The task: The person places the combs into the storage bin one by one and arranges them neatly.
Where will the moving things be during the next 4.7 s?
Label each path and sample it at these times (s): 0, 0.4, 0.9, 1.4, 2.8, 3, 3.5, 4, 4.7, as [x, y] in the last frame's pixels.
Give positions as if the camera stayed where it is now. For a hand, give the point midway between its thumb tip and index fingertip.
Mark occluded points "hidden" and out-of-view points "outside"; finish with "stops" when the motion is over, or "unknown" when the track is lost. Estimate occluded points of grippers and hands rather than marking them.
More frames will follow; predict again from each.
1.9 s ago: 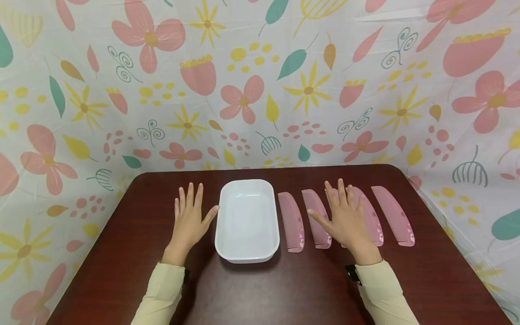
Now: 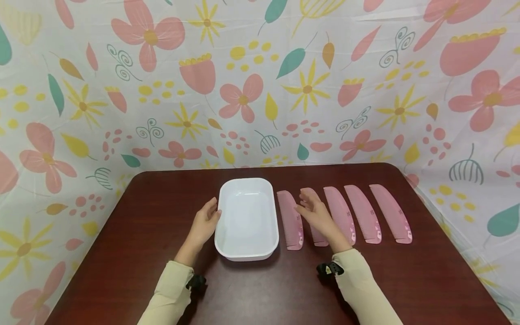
pink comb: [290, 220] [290, 220] [290, 220] [290, 220] [288, 220] [288, 221] [287, 220] [295, 206] [281, 207]
right hand: [307, 199] [304, 200] [304, 204] [302, 209] [300, 212] [303, 211] [305, 208] [313, 197] [297, 197]

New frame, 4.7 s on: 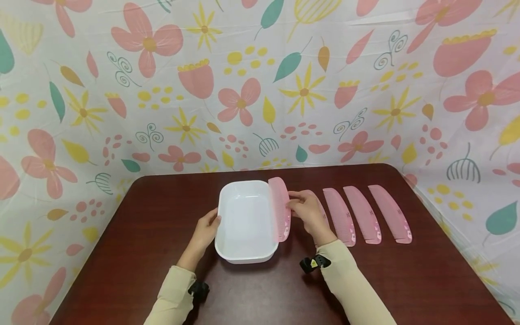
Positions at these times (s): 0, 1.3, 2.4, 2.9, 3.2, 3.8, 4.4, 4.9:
pink comb: [280, 209] [242, 213] [236, 224] stops
right hand: [296, 199] [259, 205] [252, 215] [253, 217] [254, 218] [254, 218] [252, 211] [253, 198]

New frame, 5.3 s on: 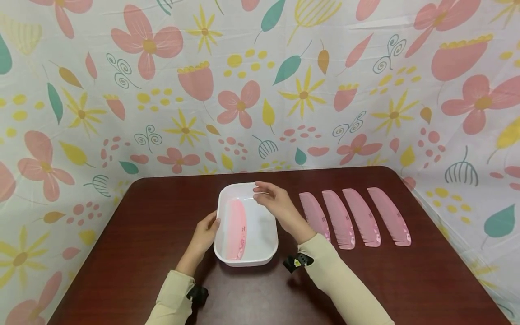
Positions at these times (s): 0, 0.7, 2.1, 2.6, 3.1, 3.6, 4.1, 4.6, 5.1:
right hand: [263, 190] [306, 183] [325, 207] [326, 212] [326, 215] [325, 215] [323, 213] [321, 209] [323, 207]

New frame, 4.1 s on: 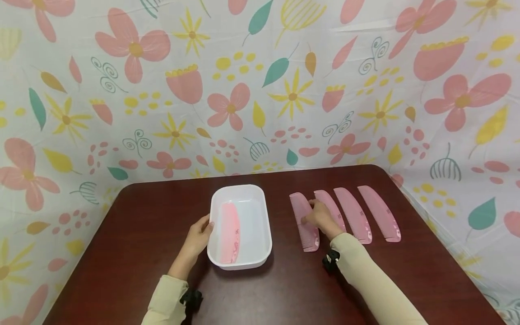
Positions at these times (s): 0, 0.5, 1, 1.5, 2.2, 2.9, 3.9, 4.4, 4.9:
pink comb: [305, 222] [302, 221] [301, 221] [299, 216] [290, 209] [273, 211] [244, 219] [233, 222] [230, 227]
right hand: [315, 212] [313, 208] [315, 207] [313, 203] [306, 195] [287, 197] [258, 204] [249, 207] [246, 211]

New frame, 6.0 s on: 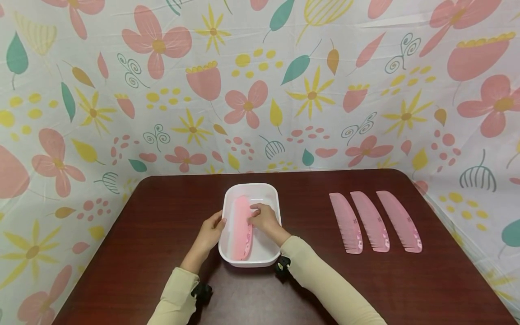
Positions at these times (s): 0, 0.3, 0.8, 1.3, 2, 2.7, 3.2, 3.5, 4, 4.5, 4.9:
right hand: [258, 214] [259, 215] [259, 216] [257, 213] [260, 201] [276, 193] [305, 187] [319, 188] [346, 195] [356, 203] [357, 208]

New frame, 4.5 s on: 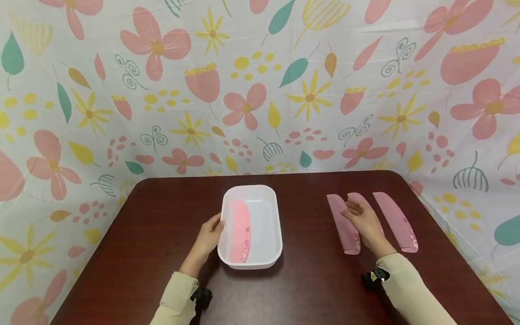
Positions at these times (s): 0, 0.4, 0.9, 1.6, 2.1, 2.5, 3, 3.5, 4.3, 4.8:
pink comb: [344, 224] [344, 224] [344, 224] [344, 225] [343, 224] [343, 224] [342, 223] [338, 219] [325, 216] [315, 215]
right hand: [354, 204] [354, 209] [353, 213] [353, 215] [352, 215] [352, 214] [356, 211] [352, 208] [339, 204] [329, 202]

